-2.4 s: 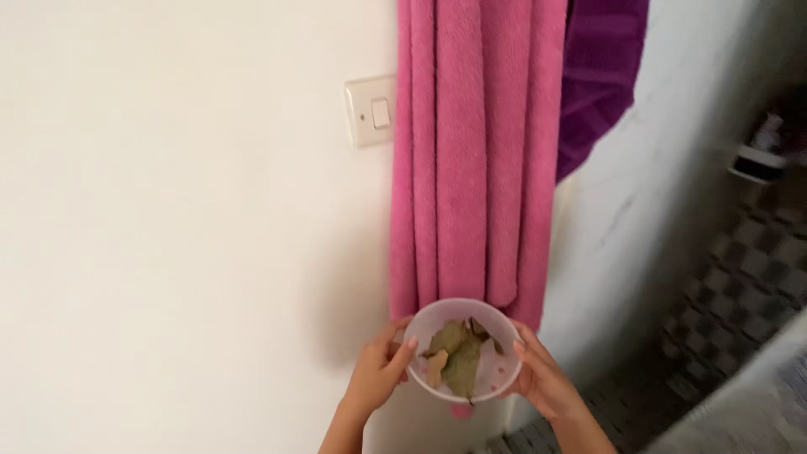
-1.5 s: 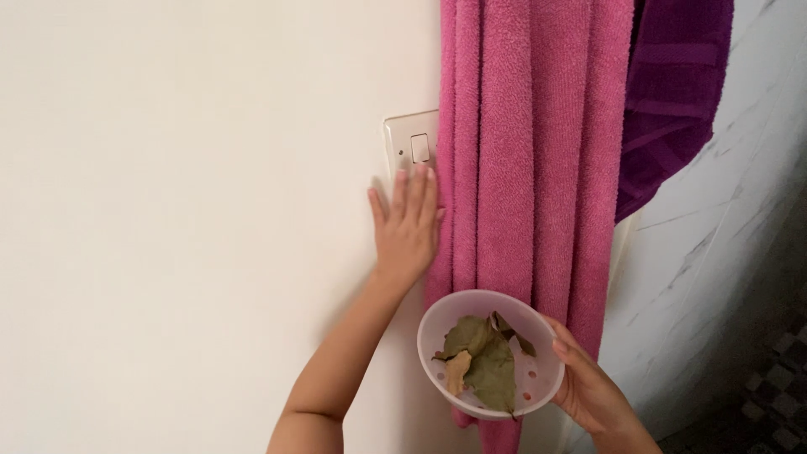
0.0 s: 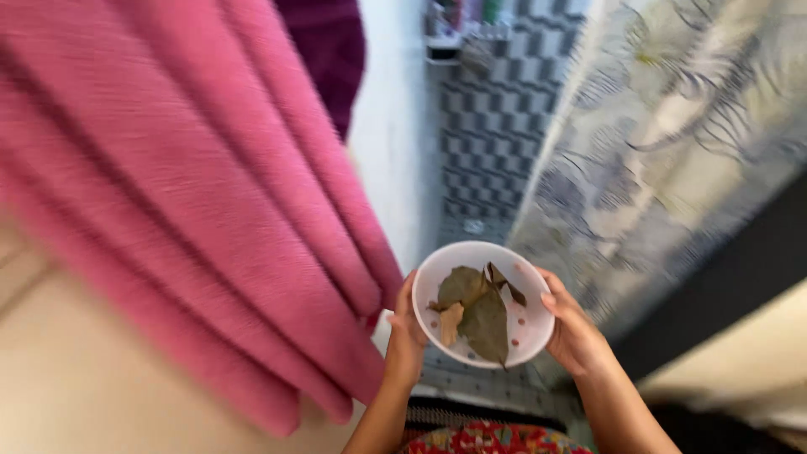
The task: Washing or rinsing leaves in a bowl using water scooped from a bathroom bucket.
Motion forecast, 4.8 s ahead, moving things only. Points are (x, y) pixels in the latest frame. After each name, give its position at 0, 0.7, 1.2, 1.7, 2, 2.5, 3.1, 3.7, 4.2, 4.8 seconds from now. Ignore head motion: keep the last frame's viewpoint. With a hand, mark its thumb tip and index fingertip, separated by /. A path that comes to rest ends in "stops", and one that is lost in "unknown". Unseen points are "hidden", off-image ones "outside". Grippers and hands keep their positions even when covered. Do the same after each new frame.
translucent white plastic bowl: (483, 304) (525, 255) (506, 203) (496, 165) (529, 139) (620, 141) (716, 87) (711, 91) (717, 125) (764, 114)
bunch of green and brown leaves: (477, 310) (520, 259) (502, 206) (494, 168) (526, 141) (614, 143) (709, 89) (706, 92) (711, 125) (760, 113)
left hand: (388, 315)/(415, 273) (495, 372)/(489, 371) (510, 345)/(496, 351) (514, 292)/(492, 265) (507, 236)/(502, 230) (510, 225)/(517, 229) (563, 170)/(566, 176) (604, 171)/(605, 178) (694, 117)/(697, 132) (759, 97)/(768, 106)
right hand: (548, 293)/(523, 270) (586, 247)/(561, 234) (554, 191)/(537, 186) (530, 163)/(549, 154) (555, 142)/(581, 136) (632, 147)/(667, 153) (725, 90)/(768, 97) (728, 91)/(764, 97) (741, 112)/(754, 119) (787, 118)/(798, 126)

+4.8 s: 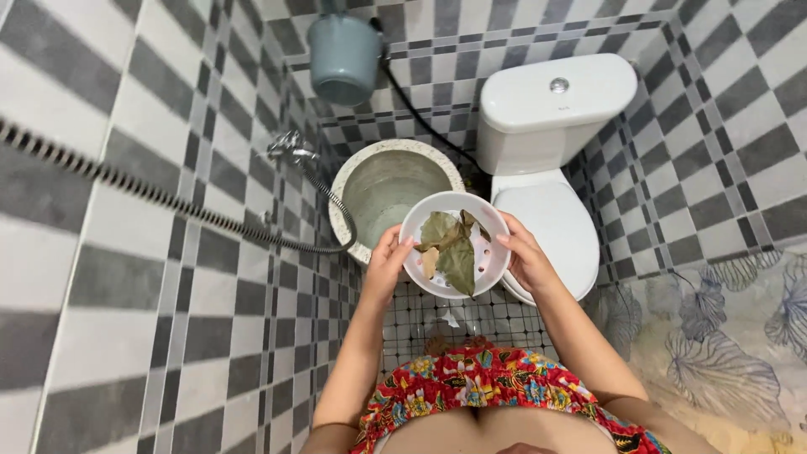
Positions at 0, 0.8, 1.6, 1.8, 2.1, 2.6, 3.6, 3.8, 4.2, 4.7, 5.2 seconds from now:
translucent white plastic bowl: (455, 245) (512, 196) (565, 192) (570, 205) (562, 221) (544, 231) (544, 231) (544, 230) (547, 224) stops
bunch of green and brown leaves: (450, 248) (506, 198) (560, 192) (565, 204) (559, 220) (543, 230) (542, 231) (543, 231) (546, 223) stops
left hand: (408, 240)/(412, 226) (454, 188)/(461, 181) (507, 169)/(515, 168) (523, 192)/(528, 188) (525, 209)/(529, 206) (517, 223)/(520, 217) (520, 225)/(521, 220) (520, 223)/(518, 217) (518, 212)/(517, 208) (484, 169)/(485, 166) (372, 91)/(361, 84)
right hand: (502, 235)/(487, 213) (561, 198)/(549, 179) (601, 216)/(599, 199) (602, 229)/(604, 214) (588, 241)/(587, 232) (563, 247)/(566, 243) (562, 244)/(566, 241) (563, 243)/(570, 241) (563, 236)/(565, 236) (501, 177)/(509, 168) (428, 115)/(436, 97)

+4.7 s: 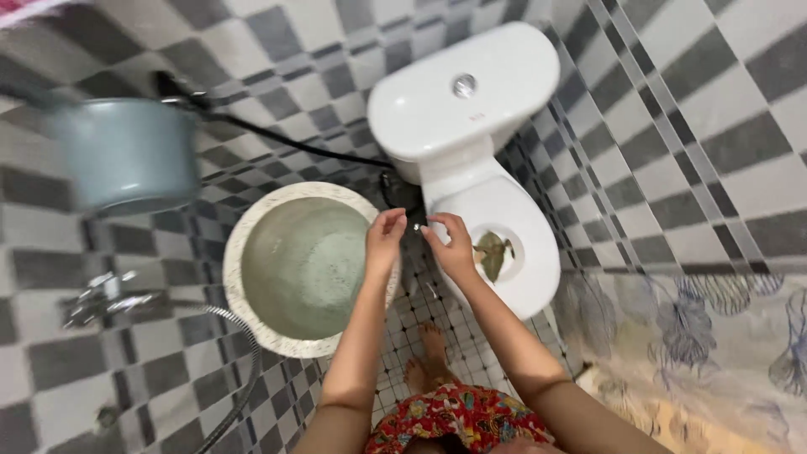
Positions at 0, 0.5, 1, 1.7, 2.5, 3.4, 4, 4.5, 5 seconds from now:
gray-blue plastic water dipper: (129, 156) (129, 156) (162, 130) (212, 201) (276, 299) (225, 277) (224, 272) stops
chrome faucet handle: (88, 303) (88, 303) (88, 303) (88, 303) (88, 303) (106, 287) (106, 279) (94, 278) (79, 291)
left hand: (402, 216)/(403, 210) (196, 201)/(175, 196) (120, 165)/(135, 160) (159, 231)/(186, 215) (242, 325)/(246, 308) (142, 286)/(113, 260) (156, 263)/(132, 277) (144, 252)/(124, 270) (130, 269)/(88, 289)
right hand: (423, 230)/(431, 216) (303, 188)/(309, 154) (214, 138)/(239, 121) (270, 207)/(263, 156) (338, 294)/(338, 304) (289, 277)/(298, 281) stops

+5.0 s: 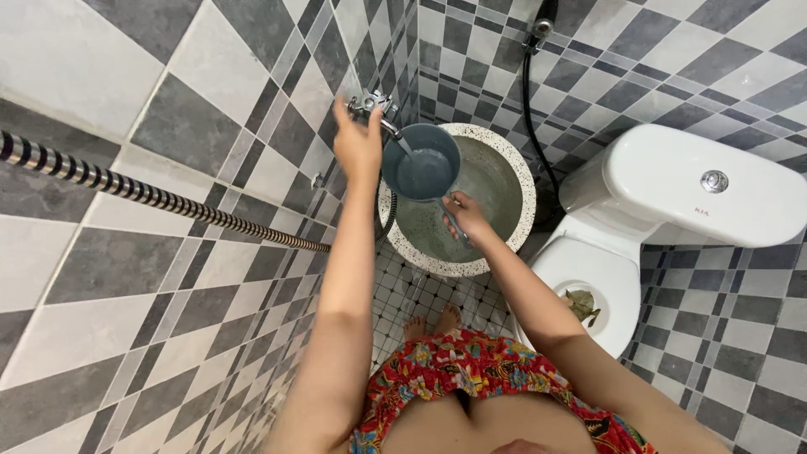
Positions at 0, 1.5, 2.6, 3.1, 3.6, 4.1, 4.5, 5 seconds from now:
left hand: (378, 109)/(341, 97) (434, 208)/(441, 207) (437, 203)/(445, 203) stops
right hand: (444, 197)/(445, 206) (439, 202)/(438, 215) (455, 191)/(439, 207) (459, 190)/(439, 210) (458, 189)/(440, 208) (456, 191)/(440, 206) stops

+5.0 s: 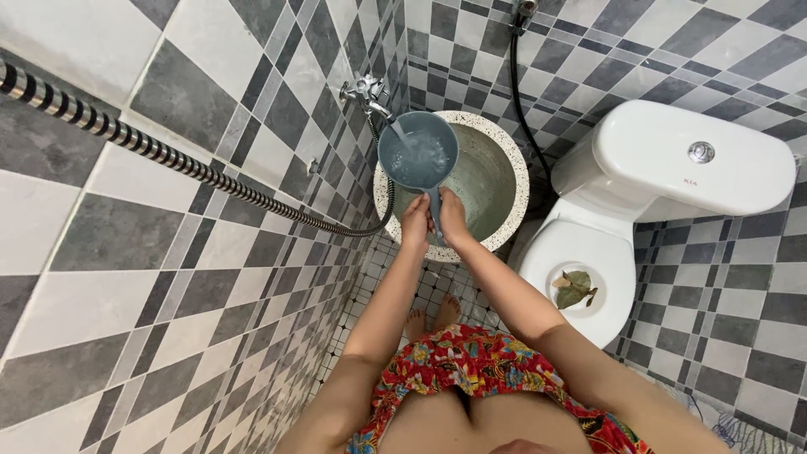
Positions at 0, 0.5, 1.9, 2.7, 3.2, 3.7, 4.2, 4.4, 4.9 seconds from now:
bunch of green and brown leaves: (574, 289) (574, 289) (574, 289) (574, 289) (574, 289) (580, 297) (596, 307) (600, 308) (606, 310)
gray-blue plastic water dipper: (417, 151) (417, 151) (448, 173) (538, 247) (553, 257) (557, 270) (568, 273) (578, 272) (603, 266)
left hand: (426, 193)/(434, 194) (426, 191)/(433, 197) (452, 202)/(449, 223) (518, 280)/(527, 289) (535, 286)/(533, 296) (539, 294)/(534, 303) (548, 297)/(538, 309) (553, 296)/(543, 306) (577, 294)/(560, 297)
right hand: (446, 187)/(429, 194) (446, 187)/(429, 194) (469, 216)/(449, 229) (524, 305)/(509, 297) (570, 321)/(574, 320) (571, 301)/(589, 308) (586, 315)/(602, 312) (588, 314)/(603, 311) (605, 305)/(610, 295)

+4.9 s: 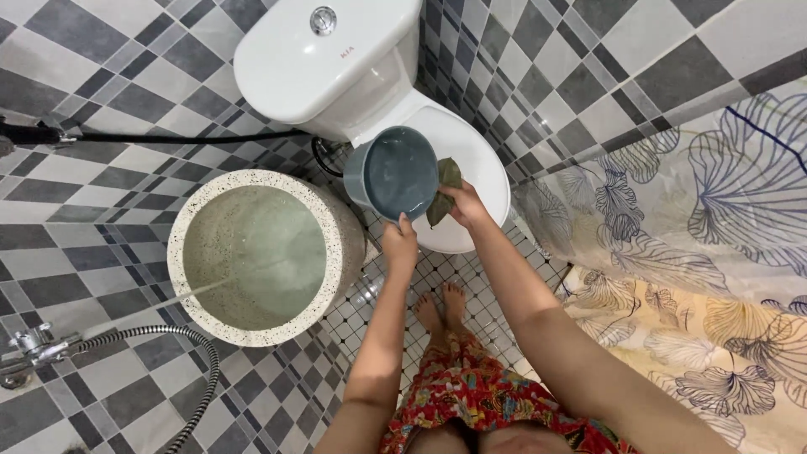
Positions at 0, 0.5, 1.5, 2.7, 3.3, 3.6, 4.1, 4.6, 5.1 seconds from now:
gray-blue plastic water dipper: (396, 173) (396, 169) (399, 161) (400, 158) (405, 158) (405, 161) (403, 160) (398, 164) (404, 161)
left hand: (405, 214)/(405, 225) (404, 207)/(409, 217) (408, 200)/(403, 199) (410, 198)/(399, 199) (413, 199)/(409, 203) (415, 204)/(400, 205) (412, 200)/(410, 204) (408, 204)/(402, 210) (414, 201)/(399, 204)
right hand: (440, 185)/(437, 173) (442, 170)/(436, 169) (443, 174)/(440, 172) (446, 174)/(441, 171) (449, 170)/(442, 164) (447, 182)/(445, 179) (446, 187)/(442, 188) (447, 185)/(453, 154) (447, 173)/(445, 178)

